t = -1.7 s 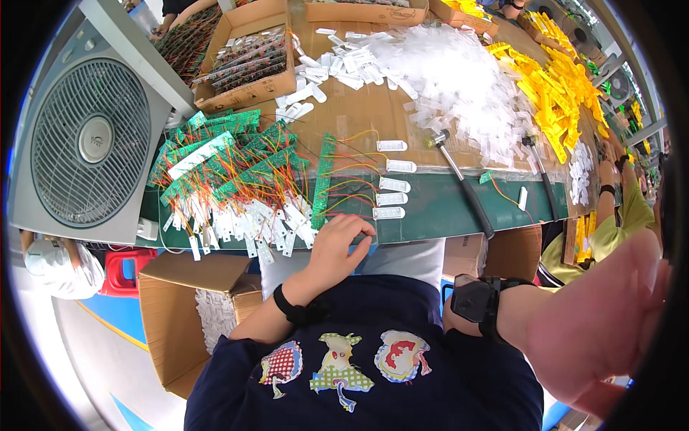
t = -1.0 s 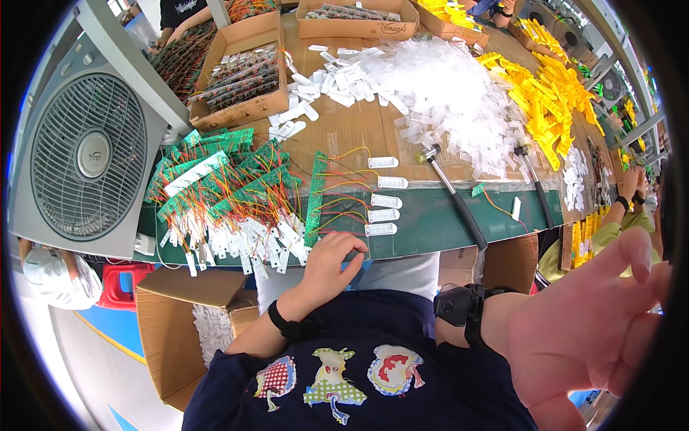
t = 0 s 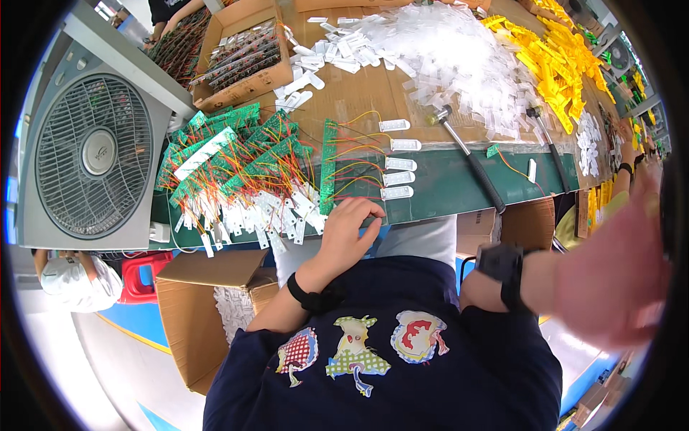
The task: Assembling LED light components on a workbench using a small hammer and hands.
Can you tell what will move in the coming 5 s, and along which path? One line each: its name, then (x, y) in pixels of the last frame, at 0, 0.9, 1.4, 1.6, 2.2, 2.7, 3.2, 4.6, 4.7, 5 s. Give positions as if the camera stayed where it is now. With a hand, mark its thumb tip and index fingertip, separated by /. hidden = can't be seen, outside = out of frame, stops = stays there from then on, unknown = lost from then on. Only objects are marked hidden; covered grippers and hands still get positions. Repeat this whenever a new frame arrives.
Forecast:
small hammer with yellow-tipped head: (467, 154) (467, 154) (467, 154) (467, 154) (467, 154) (467, 154) (467, 154) (471, 154) (473, 154) (464, 199)
white wired LED module: (397, 193) (397, 193) (397, 193) (396, 192) (386, 200) stops
translucent plastic cover: hidden hidden (439, 178) (427, 183) (391, 219) (390, 219) (386, 204) stops
left hand: (378, 222)/(378, 216) (387, 214)/(396, 193) (389, 219)/(397, 196) (388, 222)/(394, 197) (367, 211)/(373, 198) (374, 221)/(382, 194) (374, 221)/(381, 187) (374, 220)/(380, 208) stops

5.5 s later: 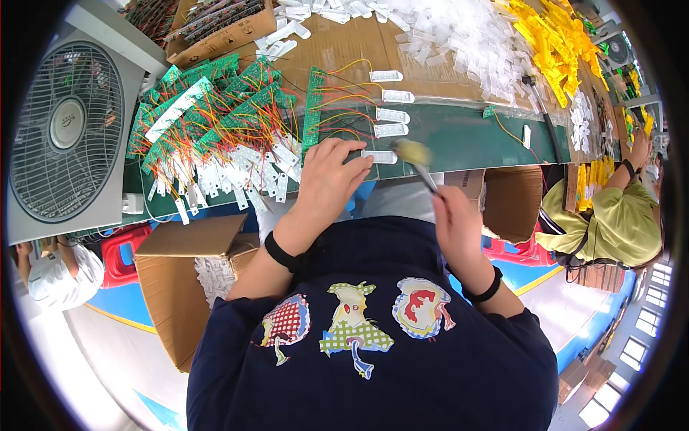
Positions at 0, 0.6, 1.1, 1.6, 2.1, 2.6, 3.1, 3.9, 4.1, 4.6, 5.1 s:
small hammer with yellow-tipped head: (438, 195) (421, 191) (434, 191) (472, 136) (464, 137) stops
white wired LED module: (379, 157) (375, 157) (379, 156) (386, 156) (384, 160) (383, 171) stops
translucent plastic cover: (379, 157) (375, 157) (379, 156) (386, 156) (384, 160) (383, 171) stops
translucent plastic cover: hidden hidden hidden hidden (477, 68) (384, 137) (385, 149) (386, 138) (387, 138) (387, 137) (390, 127)
left hand: (364, 172)/(369, 161) (364, 173)/(360, 130) (368, 177)/(352, 117) (386, 186)/(397, 156) (381, 185)/(395, 159) (364, 131)/(373, 116) (364, 150)/(375, 129) (366, 153)/(374, 117) (368, 152)/(375, 128) (366, 153)/(373, 126) (367, 151)/(372, 119)
right hand: (432, 199)/(436, 198) (417, 196)/(417, 185) (423, 193)/(421, 173) (465, 141)/(467, 123) (470, 68)/(473, 61) (392, 146)/(391, 131) (387, 158)/(389, 143) (386, 146)/(387, 133) (388, 145)/(387, 133) (389, 144)/(386, 133) (393, 135)/(393, 123)

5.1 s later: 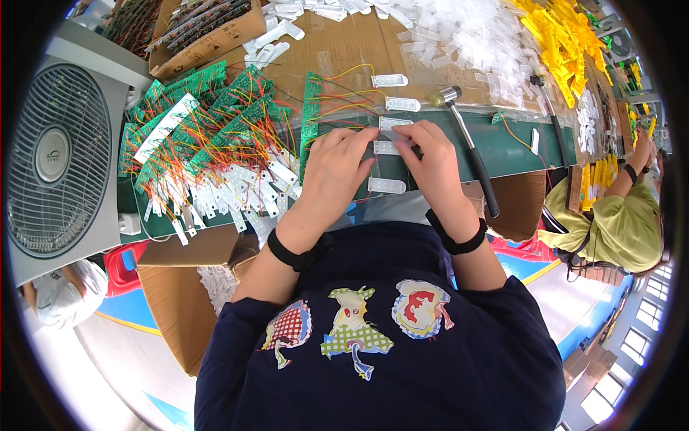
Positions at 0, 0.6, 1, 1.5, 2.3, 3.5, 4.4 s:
small hammer with yellow-tipped head: (472, 148) (472, 148) (472, 148) (450, 180) (427, 189) (454, 182) (476, 155)
translucent plastic cover: (393, 136) (392, 148) (393, 148) (393, 149) (389, 148) (400, 148) (399, 150)
left hand: (369, 162)/(375, 129) (370, 162)/(376, 133) (371, 161)/(377, 147) (370, 162)/(379, 149) (368, 161)/(367, 128) (381, 174)/(388, 147) (398, 179)/(403, 144)
right hand: (397, 144)/(397, 132) (392, 155)/(389, 142) (412, 140)/(418, 120) (450, 182)/(448, 171) (424, 189)/(422, 170) (451, 185)/(450, 159) (470, 56)/(472, 52)

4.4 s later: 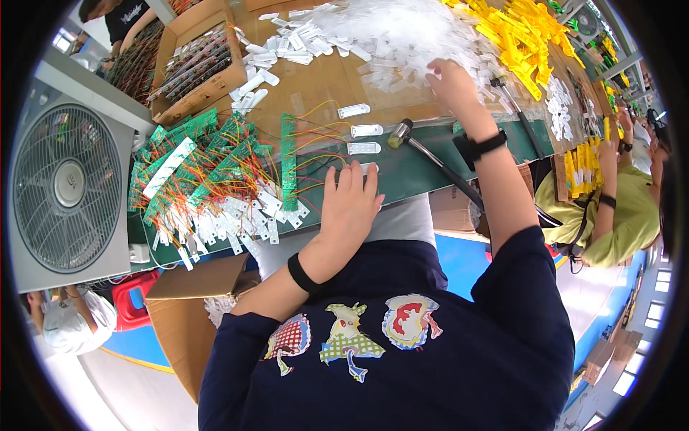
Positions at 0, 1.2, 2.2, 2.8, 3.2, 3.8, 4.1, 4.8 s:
white wired LED module: (366, 169) (361, 190) stops
white wired LED module: (364, 149) (364, 156) (358, 159) stops
translucent plastic cover: (366, 169) (361, 190) stops
translucent plastic cover: hidden (383, 148) (354, 169) (354, 171) (353, 167) (355, 164) stops
left hand: (376, 198)/(374, 166) (363, 183)/(361, 163) (341, 167)/(352, 154) (339, 172)/(345, 152) (341, 172)/(344, 151) (342, 175)/(344, 158) (342, 174)/(346, 148) (342, 176)/(342, 145)
right hand: (428, 75)/(431, 70) (380, 153)/(381, 148) (362, 174)/(360, 165) (364, 173)/(362, 169) (362, 173)/(360, 166) (362, 172)/(360, 166) (366, 165)/(364, 155) (357, 168)/(356, 156)

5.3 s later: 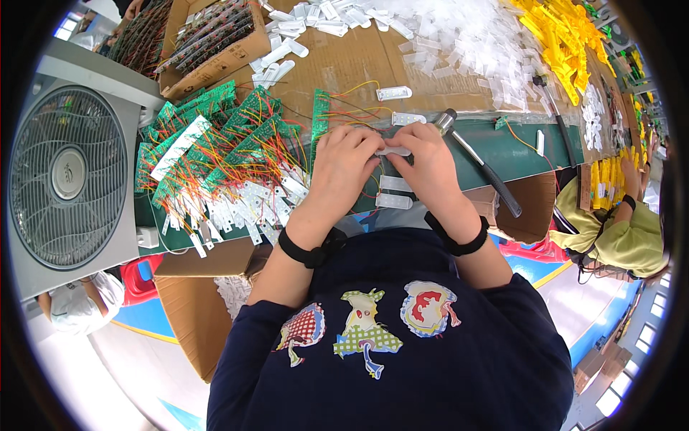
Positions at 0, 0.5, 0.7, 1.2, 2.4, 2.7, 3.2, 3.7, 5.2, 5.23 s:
small hammer with yellow-tipped head: (479, 163) (463, 171) (447, 176) (458, 184) (455, 176) (475, 160) stops
white wired LED module: (392, 150) (393, 149) (393, 148) (393, 149) (393, 148) (394, 153) (394, 162) (394, 170) stops
white wired LED module: (408, 120) (408, 120) (408, 120) (408, 120) (408, 120) (408, 120) (408, 120) (401, 125) (396, 140) (396, 140)
translucent plastic cover: (392, 150) (393, 149) (393, 148) (393, 149) (393, 148) (394, 153) (394, 162) (394, 170) stops
translucent plastic cover: hidden hidden hidden hidden hidden hidden (448, 70) (396, 149) (396, 141) (396, 141)
left hand: (375, 163)/(380, 143) (377, 162)/(382, 145) (376, 161)/(381, 146) (375, 162)/(380, 144) (375, 161)/(377, 136) (410, 181)/(412, 149) (413, 182)/(407, 144) (386, 163)/(384, 152) (376, 153)/(384, 125) (376, 153)/(385, 124)
right hand: (394, 155)/(393, 141) (445, 159)/(442, 140) (430, 163)/(425, 139) (439, 167)/(436, 142) (434, 159)/(431, 135) (464, 120)/(459, 113) (445, 70)/(443, 65) (404, 151)/(398, 135) (407, 150)/(404, 142) (407, 150)/(405, 141)

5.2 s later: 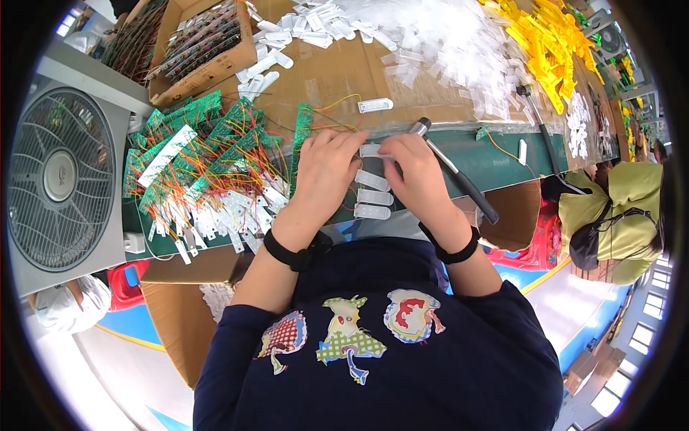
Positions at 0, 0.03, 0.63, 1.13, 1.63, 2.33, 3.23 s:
small hammer with yellow-tipped head: (454, 169) (454, 169) (454, 169) (454, 169) (446, 172) (433, 178) (416, 179)
right hand: (387, 160)/(384, 153) (387, 160)/(385, 152) (382, 159)/(381, 148) (381, 157)/(381, 147) (429, 157)/(430, 147) (418, 166)/(411, 144) (399, 163)/(389, 140)

